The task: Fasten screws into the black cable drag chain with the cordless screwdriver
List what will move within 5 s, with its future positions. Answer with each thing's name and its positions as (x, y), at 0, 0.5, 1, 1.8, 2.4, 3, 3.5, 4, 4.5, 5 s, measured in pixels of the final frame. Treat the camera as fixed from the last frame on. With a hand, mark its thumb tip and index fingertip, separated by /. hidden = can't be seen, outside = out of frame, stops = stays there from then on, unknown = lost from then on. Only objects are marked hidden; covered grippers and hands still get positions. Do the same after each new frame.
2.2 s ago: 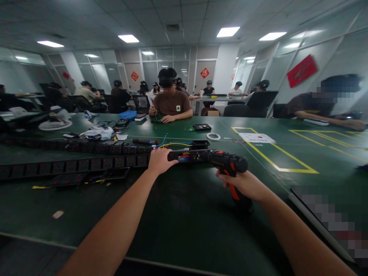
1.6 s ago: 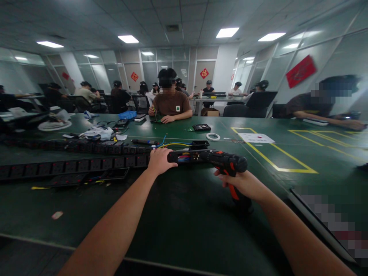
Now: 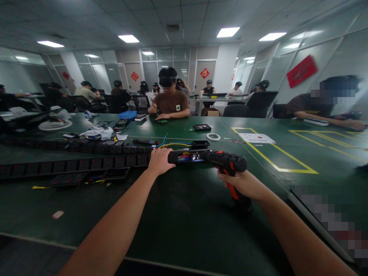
right hand: (218, 175)/(221, 177) (218, 176)/(221, 177) (218, 176)/(221, 177) (219, 177)/(217, 175) (218, 176)/(219, 176) (218, 176)/(220, 176) (219, 177)/(216, 174) (219, 177)/(215, 171) (219, 177)/(217, 173) (219, 177)/(219, 176)

